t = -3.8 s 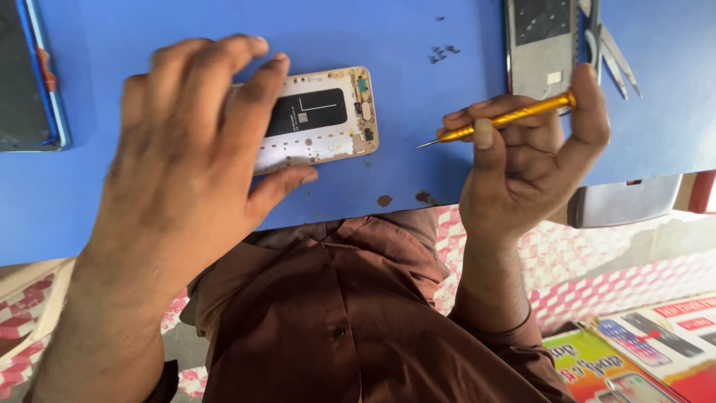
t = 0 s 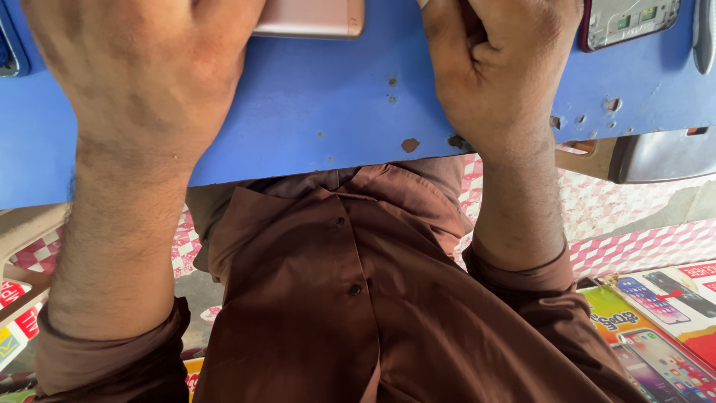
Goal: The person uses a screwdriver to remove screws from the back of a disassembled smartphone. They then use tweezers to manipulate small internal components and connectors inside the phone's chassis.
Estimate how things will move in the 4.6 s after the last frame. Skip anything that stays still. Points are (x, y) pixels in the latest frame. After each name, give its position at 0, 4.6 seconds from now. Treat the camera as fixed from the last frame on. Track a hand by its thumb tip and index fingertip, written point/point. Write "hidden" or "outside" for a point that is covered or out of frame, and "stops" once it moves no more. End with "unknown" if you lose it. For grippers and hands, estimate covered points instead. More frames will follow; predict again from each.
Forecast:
rose-gold Samsung phone chassis: (300, 15) (270, 7)
right hand: outside/(468, 36) outside

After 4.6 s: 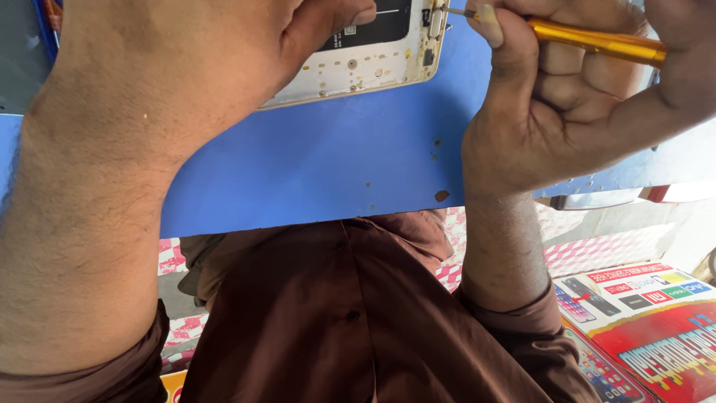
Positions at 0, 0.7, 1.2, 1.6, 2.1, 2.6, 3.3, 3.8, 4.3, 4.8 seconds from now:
rose-gold Samsung phone chassis: (341, 54) (338, 54) (334, 51) (328, 50) (326, 49) (326, 50) (324, 49) (323, 48) (322, 48) (323, 40)
gold precision screwdriver: (571, 37) (562, 37) (552, 32) (533, 31) (528, 29) (533, 26) (530, 25) (528, 40) (526, 41) (533, 24)
left hand: (318, 27)/(260, 1) (323, 31)/(256, 6) (322, 27)/outside (319, 25)/outside (327, 18)/outside (311, 16)/(243, 8) (310, 17)/(246, 2) unknown
right hand: (520, 0)/(687, 13) outside/(680, 10) outside/(695, 12) outside/(699, 16) outside/(711, 21) (518, 2)/outside (523, 3)/outside (516, 3)/outside (517, 7)/outside (508, 3)/outside

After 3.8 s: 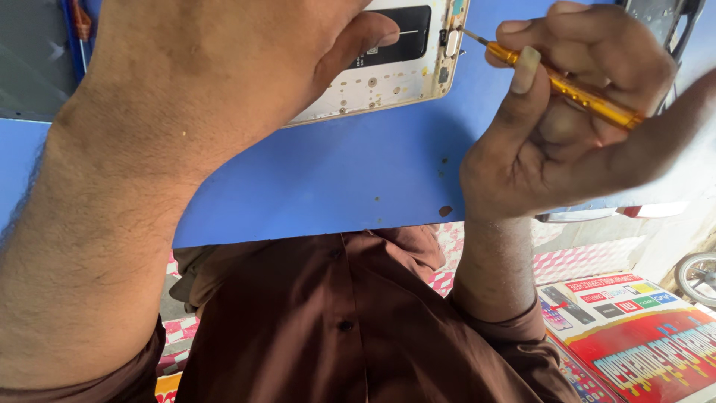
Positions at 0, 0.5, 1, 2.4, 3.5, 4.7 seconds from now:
rose-gold Samsung phone chassis: (357, 74) (356, 74) (359, 68) (373, 38) (375, 45) (375, 46)
gold precision screwdriver: (557, 83) (555, 84) (563, 69) (585, 47) (629, 45) (631, 24)
right hand: (546, 47)/outside (547, 52)/outside (538, 47)/outside (520, 46)/outside (543, 42)/outside (590, 25)/outside

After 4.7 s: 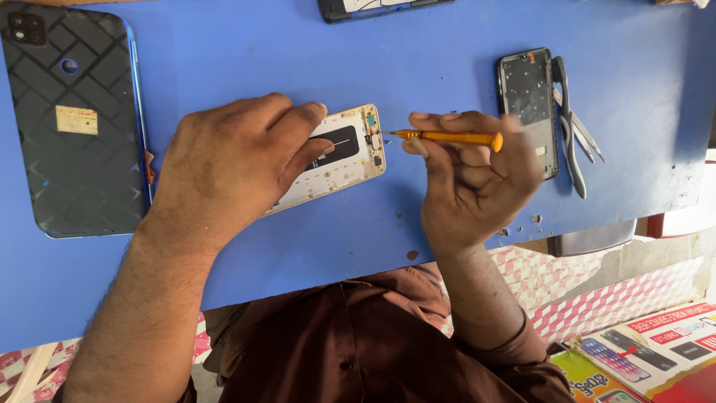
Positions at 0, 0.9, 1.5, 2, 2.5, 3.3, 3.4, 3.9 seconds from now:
rose-gold Samsung phone chassis: (318, 166) (324, 164) (320, 163) (326, 164) (302, 143) (291, 154) (285, 152) (314, 162)
gold precision screwdriver: (445, 137) (425, 144) (446, 136) (417, 141) hidden hidden hidden hidden
left hand: (328, 155)/(313, 112) (332, 152)/(319, 110) (327, 154)/(313, 115) (326, 151)/(318, 112) (317, 124)/(317, 95) (289, 136)/(281, 106) (286, 132)/(277, 103) (311, 146)/(307, 110)
right hand: (435, 135)/(508, 111) (401, 152)/(460, 128) (426, 145)/(495, 111) (412, 148)/(437, 127) (437, 147)/(466, 133) (433, 160)/(451, 152) (430, 150)/(445, 144) (418, 150)/(434, 133)

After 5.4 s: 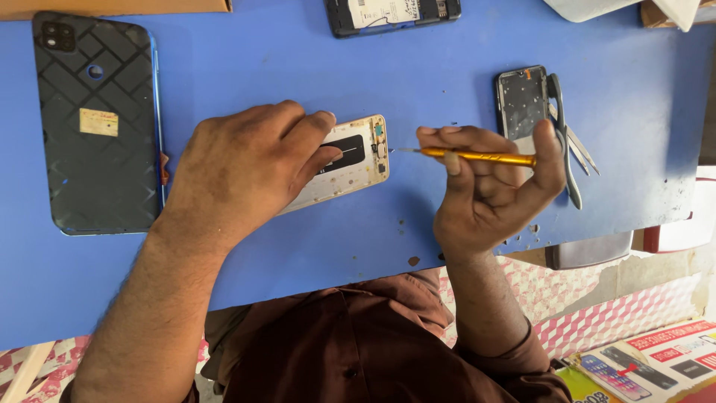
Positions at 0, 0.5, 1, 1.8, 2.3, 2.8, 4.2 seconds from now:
rose-gold Samsung phone chassis: (327, 168) (352, 162) (362, 155) (353, 156) (357, 148) (329, 166) (328, 177)
gold precision screwdriver: (472, 156) (515, 158) (492, 154) (479, 153) (500, 154) (482, 165) (451, 176)
left hand: (337, 161)/(322, 121) (368, 171)/(320, 149) (341, 141)/(324, 159) (336, 157)/(338, 172) (341, 169)/(327, 118) (309, 151)/(299, 137) (317, 151)/(295, 144)
right hand: (461, 147)/(544, 129) (527, 156)/(605, 137) (500, 152)/(551, 134) (508, 151)/(561, 142) (516, 155)/(565, 132) (493, 175)/(489, 146) (453, 172)/(490, 176)

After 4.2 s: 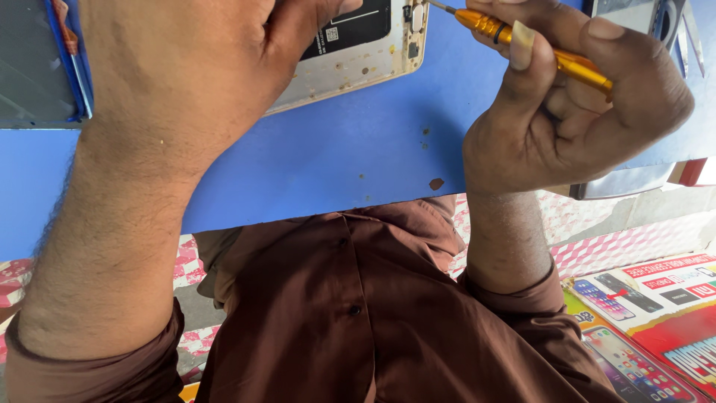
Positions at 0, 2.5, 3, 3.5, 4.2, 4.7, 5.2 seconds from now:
rose-gold Samsung phone chassis: (324, 54) (317, 45) (315, 45) (314, 38) (325, 50) (320, 58) (302, 57)
gold precision screwdriver: (528, 47) (506, 33) (567, 26) (549, 89) (545, 81) (665, 49) (474, 42)
left hand: (306, 5)/outside (301, 2)/outside outside/(252, 4) (309, 4)/outside (322, 25)/outside (297, 131)/(247, 51) (291, 131)/(231, 45)
right hand: (534, 38)/(605, 43) (521, 10)/outside (562, 10)/outside (536, 69)/(669, 33) (547, 68)/(628, 13) (582, 45)/(646, 4) (446, 31)/(440, 15)

